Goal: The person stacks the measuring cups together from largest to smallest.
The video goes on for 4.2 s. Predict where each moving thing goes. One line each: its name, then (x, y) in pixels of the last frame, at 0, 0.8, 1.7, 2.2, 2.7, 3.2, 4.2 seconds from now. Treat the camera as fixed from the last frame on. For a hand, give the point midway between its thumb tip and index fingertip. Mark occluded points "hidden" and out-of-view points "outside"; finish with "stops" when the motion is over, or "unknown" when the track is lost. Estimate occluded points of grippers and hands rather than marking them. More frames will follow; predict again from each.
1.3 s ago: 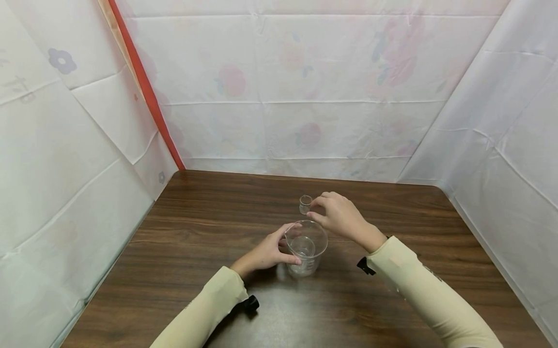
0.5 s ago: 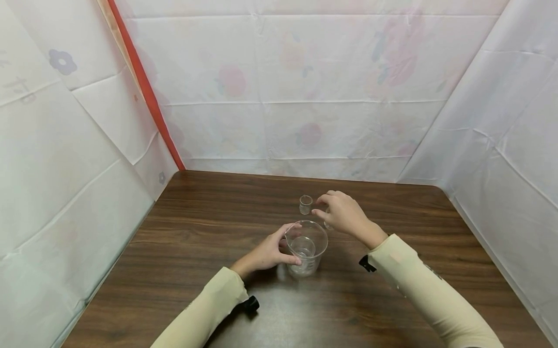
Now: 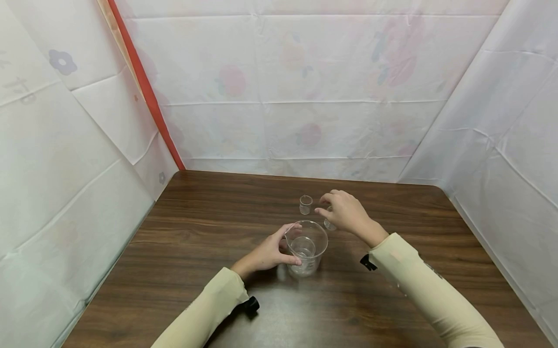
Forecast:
right hand: (312, 209) (317, 207) (321, 210) (323, 208) (324, 209) (323, 211) (325, 213)

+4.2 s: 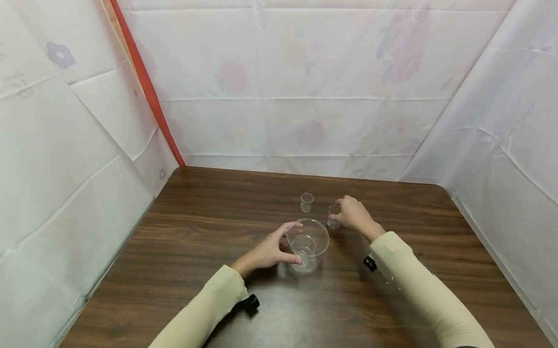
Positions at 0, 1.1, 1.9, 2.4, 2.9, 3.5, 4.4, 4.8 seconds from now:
medium clear measuring cup: (334, 217) (333, 214) (332, 211) (332, 210) (332, 208) stops
right hand: (326, 212) (324, 209) (322, 207) (321, 206) (322, 202) (321, 200) (320, 199) (316, 201)

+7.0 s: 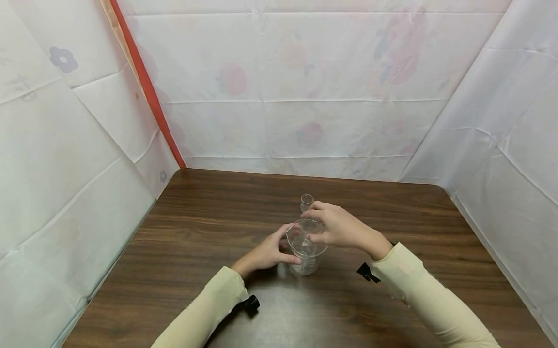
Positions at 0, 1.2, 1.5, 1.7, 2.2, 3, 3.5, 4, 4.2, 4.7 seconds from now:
medium clear measuring cup: (310, 231) (304, 243) (303, 245) (303, 246) (303, 248) (302, 250) stops
right hand: (298, 229) (293, 244) (290, 246) (290, 247) (292, 247) (291, 248) (290, 249) (291, 249) (291, 249) (288, 245)

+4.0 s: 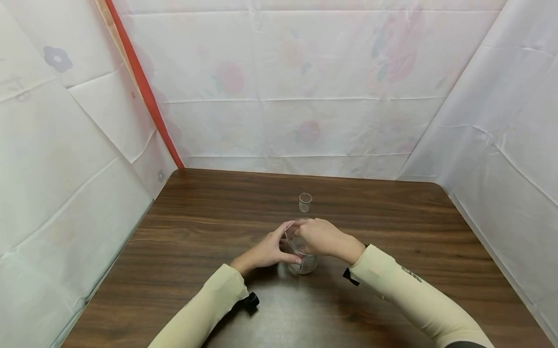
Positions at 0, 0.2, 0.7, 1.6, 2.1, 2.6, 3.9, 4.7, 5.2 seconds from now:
right hand: (289, 248) (289, 248) (286, 244) (287, 233) (288, 229) (290, 222) (295, 209) (297, 206) (300, 204)

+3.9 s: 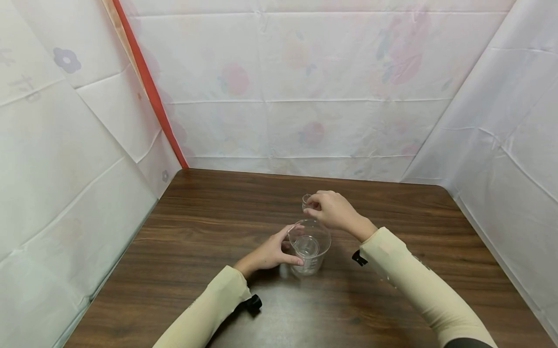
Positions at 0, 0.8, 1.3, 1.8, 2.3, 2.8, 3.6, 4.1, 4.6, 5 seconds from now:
right hand: (298, 210) (300, 207) (304, 205) (302, 202) (302, 200) (301, 199) (298, 200) (299, 203) stops

